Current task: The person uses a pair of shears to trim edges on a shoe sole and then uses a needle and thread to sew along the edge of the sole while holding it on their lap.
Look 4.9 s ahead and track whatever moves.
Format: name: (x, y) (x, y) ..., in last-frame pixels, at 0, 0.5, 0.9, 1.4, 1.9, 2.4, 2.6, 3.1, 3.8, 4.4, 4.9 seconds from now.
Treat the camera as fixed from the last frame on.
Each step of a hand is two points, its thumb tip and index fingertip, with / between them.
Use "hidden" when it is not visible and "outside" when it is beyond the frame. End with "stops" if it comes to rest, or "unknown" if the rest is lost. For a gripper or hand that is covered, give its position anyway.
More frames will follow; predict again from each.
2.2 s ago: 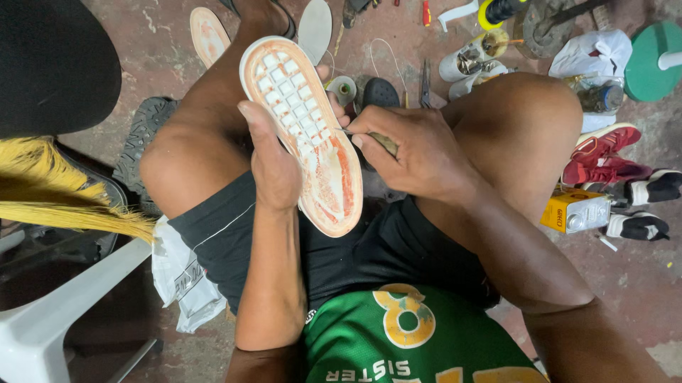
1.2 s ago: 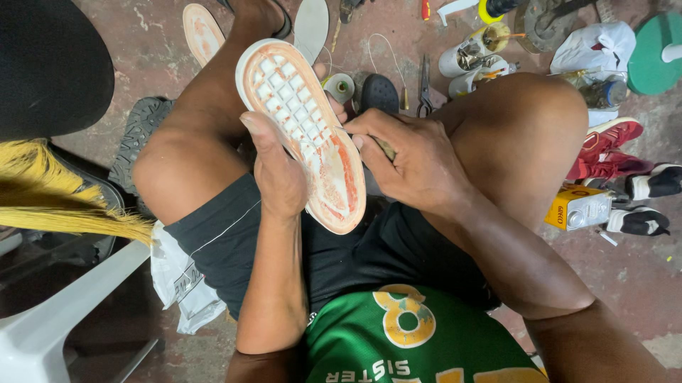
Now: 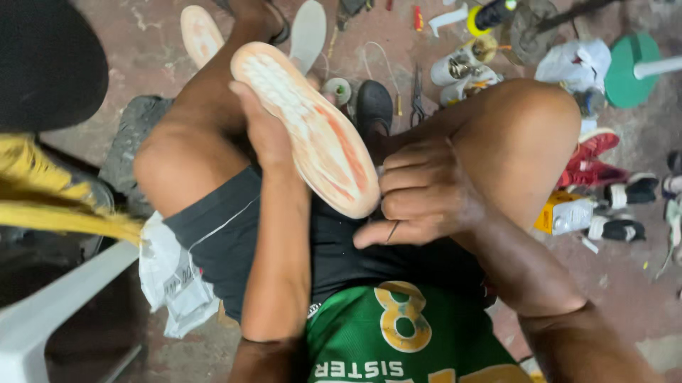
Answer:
white and orange shoe sole: (307, 130) (308, 126) (317, 127) (333, 148) (264, 122) (304, 130) (310, 127) (323, 138) (322, 130) (328, 146) (341, 140)
wooden-handled stitching awl: (392, 229) (381, 142) (387, 140) (387, 148) (380, 159) (381, 143) (384, 144) (392, 127) (393, 140) (398, 132) (393, 130)
left hand: (225, 78)/(287, 49) (233, 98)/(310, 65) (247, 100)/(322, 65) (269, 82)/(346, 71) (165, 87)/(234, 38) (223, 95)/(292, 59) (240, 99)/(316, 70) (252, 91)/(338, 71) (256, 108)/(322, 71) (265, 86)/(353, 92) (278, 93)/(351, 76)
right hand: (357, 240)/(409, 210) (362, 136)/(355, 114) (367, 130)/(364, 116) (354, 150)/(382, 142) (374, 166)/(371, 152) (361, 129)/(348, 107) (365, 128)/(352, 110) (364, 125)/(371, 122) (374, 127)/(367, 107) (369, 135)/(377, 135) (349, 149)/(390, 131)

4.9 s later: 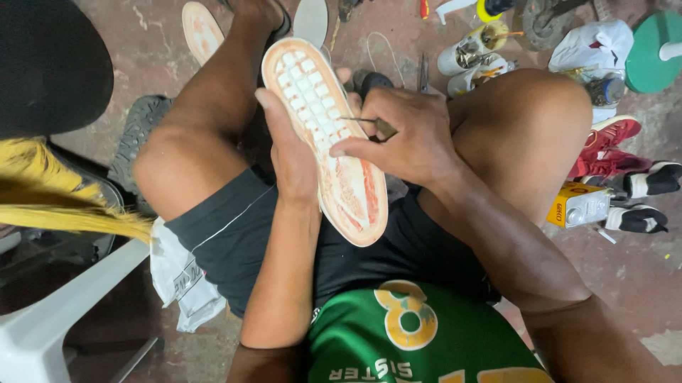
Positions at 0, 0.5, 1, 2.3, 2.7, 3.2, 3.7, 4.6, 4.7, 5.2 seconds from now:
white and orange shoe sole: (327, 141) (336, 152) (256, 135) (291, 142) (296, 139) (307, 146) (321, 137) (227, 157) (251, 141) (376, 163)
wooden-handled stitching awl: (379, 127) (388, 158) (369, 111) (368, 136) (371, 138) (379, 121) (372, 110) (612, 52) (601, 66) (479, 108)
left hand: (255, 100)/(331, 74) (261, 94)/(344, 71) (145, 120)/(251, 57) (204, 118)/(279, 71) (219, 123)/(288, 74) (231, 102)/(324, 86) (257, 95)/(326, 70) (122, 137)/(217, 90) (148, 127)/(246, 92) (324, 130)/(336, 97)
right hand: (336, 150)/(376, 128) (344, 181)/(379, 155) (358, 117)/(347, 108) (340, 129)/(328, 108) (344, 124)/(329, 108) (354, 125)/(355, 119) (340, 109)/(354, 103) outside/(632, 11) outside (411, 128)/(410, 120)

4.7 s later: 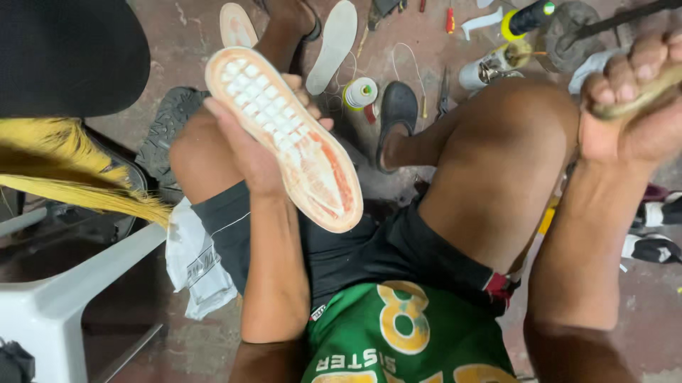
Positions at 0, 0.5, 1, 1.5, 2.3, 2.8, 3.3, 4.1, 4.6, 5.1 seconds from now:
white and orange shoe sole: (288, 138) (405, 169) (498, 118) (511, 107) (513, 131) (518, 144) (505, 161) (499, 161) (503, 157) (502, 162)
wooden-handled stitching awl: (631, 100) (488, 135) (432, 148) (403, 156) stops
metal shears: (443, 98) (443, 98) (443, 98) (432, 106) (460, 126) (492, 212) (513, 215) (535, 215) (581, 187) (578, 190)
left hand: (198, 115)/(288, 93) (366, 132)/(375, 105) (487, 60)/(479, 57) (508, 107)/(505, 70) (514, 105)/(518, 90) (512, 99)/(514, 90) (514, 112)/(519, 100) (508, 108)/(511, 100) (505, 109)/(506, 103) (501, 112)/(505, 105)
right hand: outside/(673, 36) (433, 144)/(432, 136) (432, 118)/(445, 102) (419, 120)/(432, 113) (445, 144)/(449, 153) (481, 261)/(473, 259) (489, 265)/(481, 256) (496, 280)/(485, 290) (530, 259)/(499, 269) (517, 266)/(494, 274)

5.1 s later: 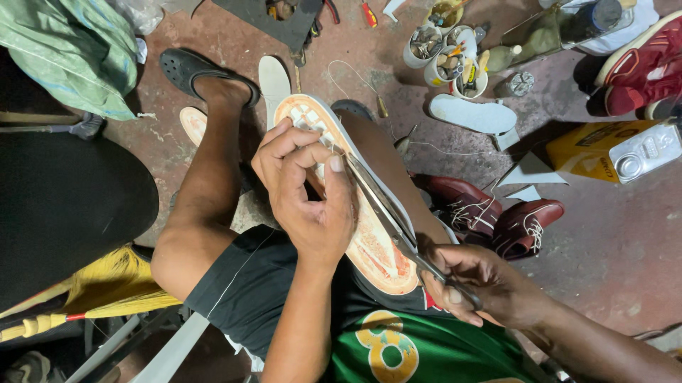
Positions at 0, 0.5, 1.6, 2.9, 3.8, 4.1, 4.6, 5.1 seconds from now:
white and orange shoe sole: (358, 207) (358, 204) (245, 218) (252, 227) (297, 234) (290, 220) (263, 215) (289, 212)
wooden-handled stitching awl: (403, 144) (403, 144) hidden hidden (452, 172) (394, 264) (442, 220) (453, 152)
metal shears: (402, 236) (398, 234) (368, 83) stops
left hand: (334, 159)/(330, 154) (330, 158)/(325, 157) (146, 237)/(198, 180) (146, 221)/(206, 180) (183, 206)/(267, 161) (176, 188)/(256, 157) (135, 259)/(193, 186) (291, 221)/(275, 179)
right hand: (443, 291)/(441, 295) (433, 279)/(451, 283) (393, 108)/(397, 109) (405, 122)/(407, 125) (416, 180)/(407, 163) (360, 279)/(345, 272) (392, 229)/(411, 188) (402, 162)/(421, 132)

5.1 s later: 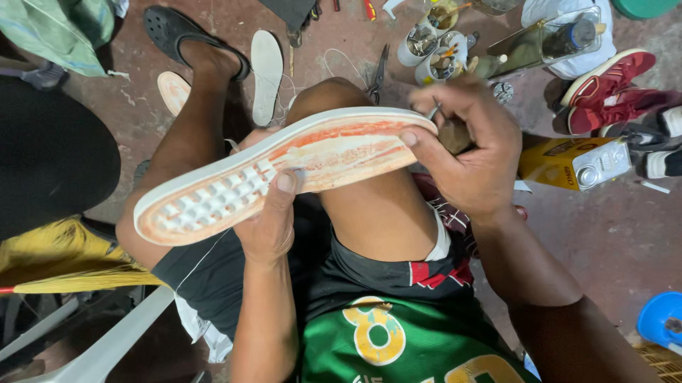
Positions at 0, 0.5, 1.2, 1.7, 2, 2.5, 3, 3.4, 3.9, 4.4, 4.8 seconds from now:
white and orange shoe sole: (286, 168) (275, 160) (281, 189) (308, 192) (310, 193) (301, 199) (304, 198) (301, 203) (241, 155) (251, 165) (268, 164)
wooden-handled stitching awl: (452, 132) (394, 188) (432, 173) (356, 173) (350, 166) (358, 162) (339, 165) (358, 150) (258, 116) (276, 108) (296, 113)
left hand: (287, 177)/(271, 137) (278, 164)/(263, 133) (196, 195)/(281, 124) (234, 179)/(299, 141) (237, 177)/(302, 141) (219, 171)/(287, 123) (221, 183)/(276, 119) (219, 144)/(311, 115) (143, 138)/(210, 69) (162, 141)/(233, 88) (187, 132)/(261, 90)
right hand: (408, 131)/(432, 101) (380, 180)/(371, 162) (406, 178)/(405, 154) (362, 174)/(339, 155) (362, 179)/(337, 156) (346, 164)/(323, 144) (357, 180)/(328, 155) (333, 160)/(319, 151) (257, 117)/(223, 98) (262, 117)/(253, 111) (276, 121)/(280, 117)

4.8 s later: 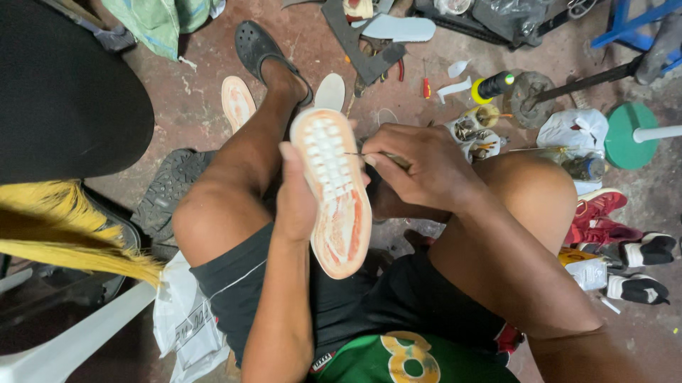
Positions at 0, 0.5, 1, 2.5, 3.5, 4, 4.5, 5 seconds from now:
white and orange shoe sole: (334, 191) (341, 214) (339, 195) (348, 202) (338, 195) (347, 204) (338, 209) (338, 203)
wooden-handled stitching awl: (390, 159) (455, 162) (395, 166) (412, 147) (398, 171) (401, 176) (518, 108) (400, 172)
left hand: (278, 142)/(348, 129) (285, 145)/(367, 136) (284, 156)/(350, 128) (293, 148)/(367, 135) (288, 167)/(349, 138) (300, 155)/(367, 147) (286, 151)/(363, 142) (290, 163)/(350, 142)
right hand: (370, 159)/(373, 157) (433, 146)/(422, 160) (381, 164)/(372, 151) (392, 149)/(385, 144) (378, 167)/(370, 156) (378, 167)/(386, 170) (445, 117)/(437, 118) (379, 168)/(368, 155)

